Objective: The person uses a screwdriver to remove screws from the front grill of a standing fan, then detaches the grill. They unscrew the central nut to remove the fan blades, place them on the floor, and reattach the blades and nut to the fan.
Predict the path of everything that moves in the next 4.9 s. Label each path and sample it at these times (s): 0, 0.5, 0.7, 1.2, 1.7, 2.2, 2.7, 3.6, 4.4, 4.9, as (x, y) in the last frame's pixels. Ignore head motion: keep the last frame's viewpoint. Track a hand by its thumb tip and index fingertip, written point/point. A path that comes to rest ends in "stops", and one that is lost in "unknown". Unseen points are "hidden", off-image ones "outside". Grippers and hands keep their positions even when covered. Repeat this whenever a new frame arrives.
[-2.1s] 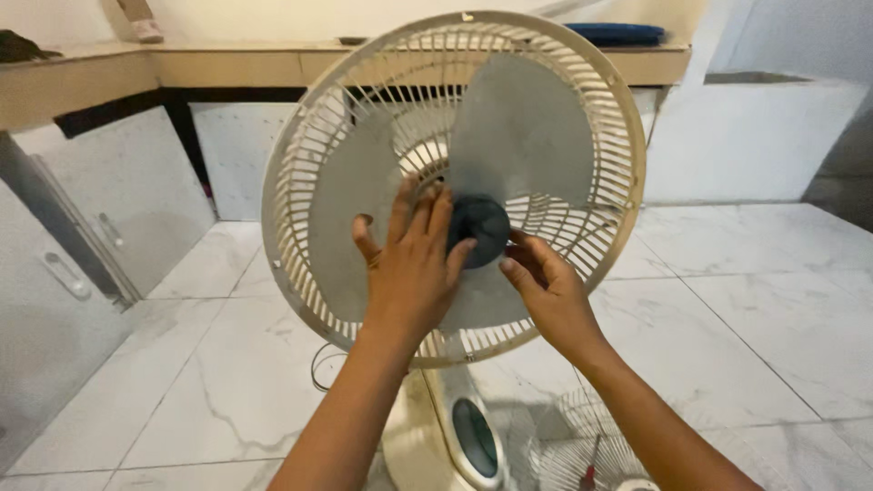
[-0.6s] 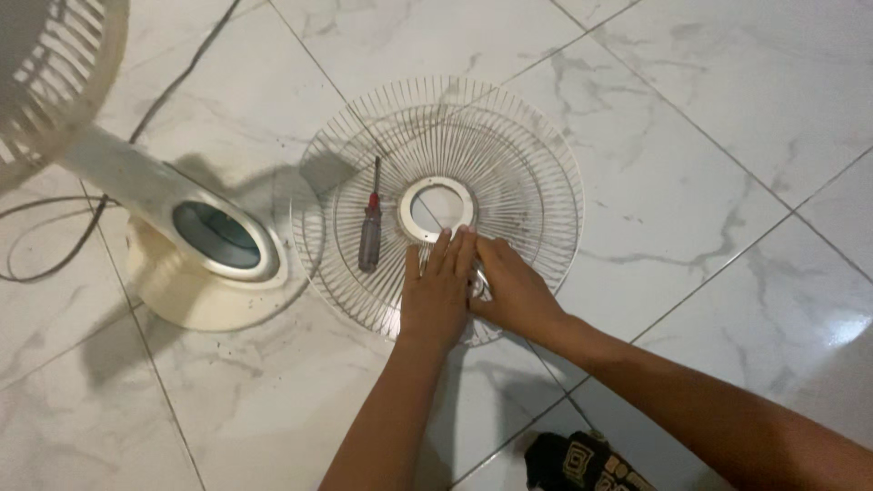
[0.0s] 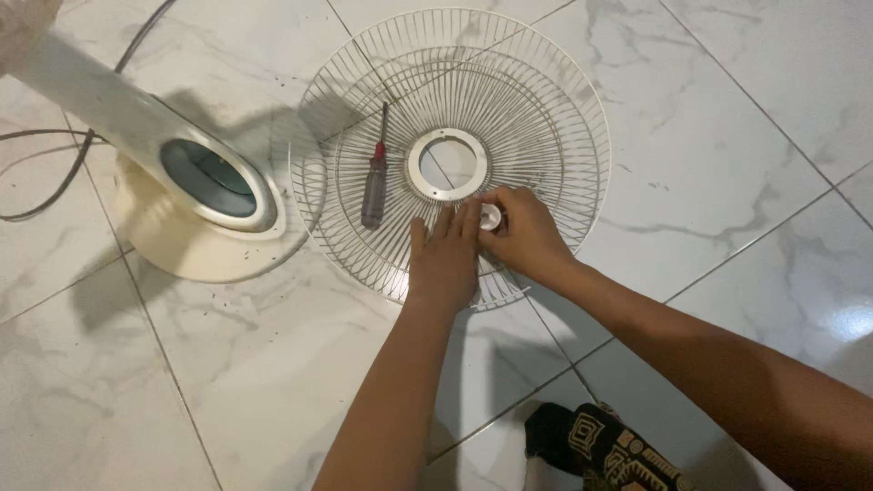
white round blade nut: (490, 217) (427, 17) outside hidden hidden hidden hidden hidden hidden hidden
left hand: (468, 251)/(472, 195) (421, 90)/(407, 10) outside unknown
right hand: (475, 233)/(482, 201) (417, 53)/outside outside unknown

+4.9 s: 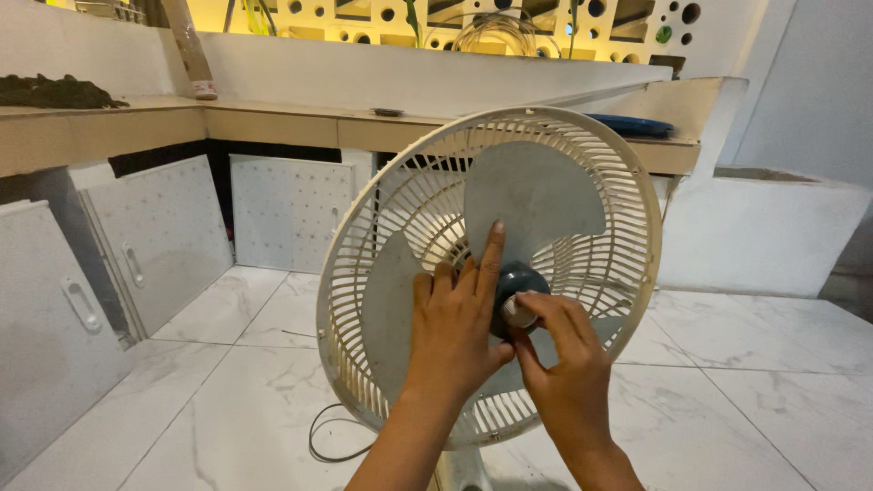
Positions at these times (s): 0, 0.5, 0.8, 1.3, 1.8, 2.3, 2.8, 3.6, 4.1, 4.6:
right hand: (513, 330)/(521, 293) (516, 331)/(518, 296) (512, 312)/(528, 297) (510, 330)/(510, 297) (509, 333)/(515, 297) (512, 328)/(524, 296) (522, 297)/(521, 334) (511, 326)/(523, 293) (512, 320)/(522, 292) (511, 328)/(518, 295)

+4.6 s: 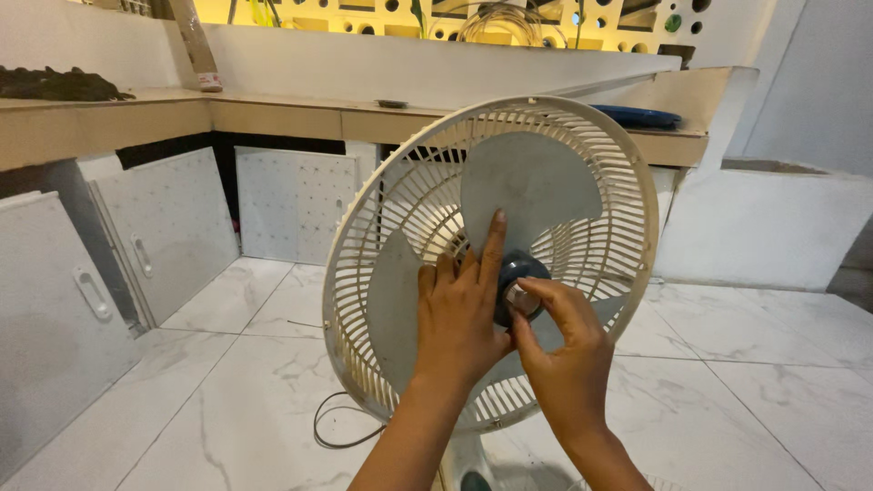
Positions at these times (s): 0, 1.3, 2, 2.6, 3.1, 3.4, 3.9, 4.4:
left hand: (522, 324)/(496, 214) (514, 343)/(498, 218) (515, 344)/(490, 217) (508, 348)/(477, 219) (511, 334)/(466, 220) (511, 340)/(467, 222) stops
right hand: (517, 317)/(524, 284) (557, 327)/(565, 278) (536, 335)/(546, 284) (547, 329)/(548, 276) (500, 321)/(525, 295) stops

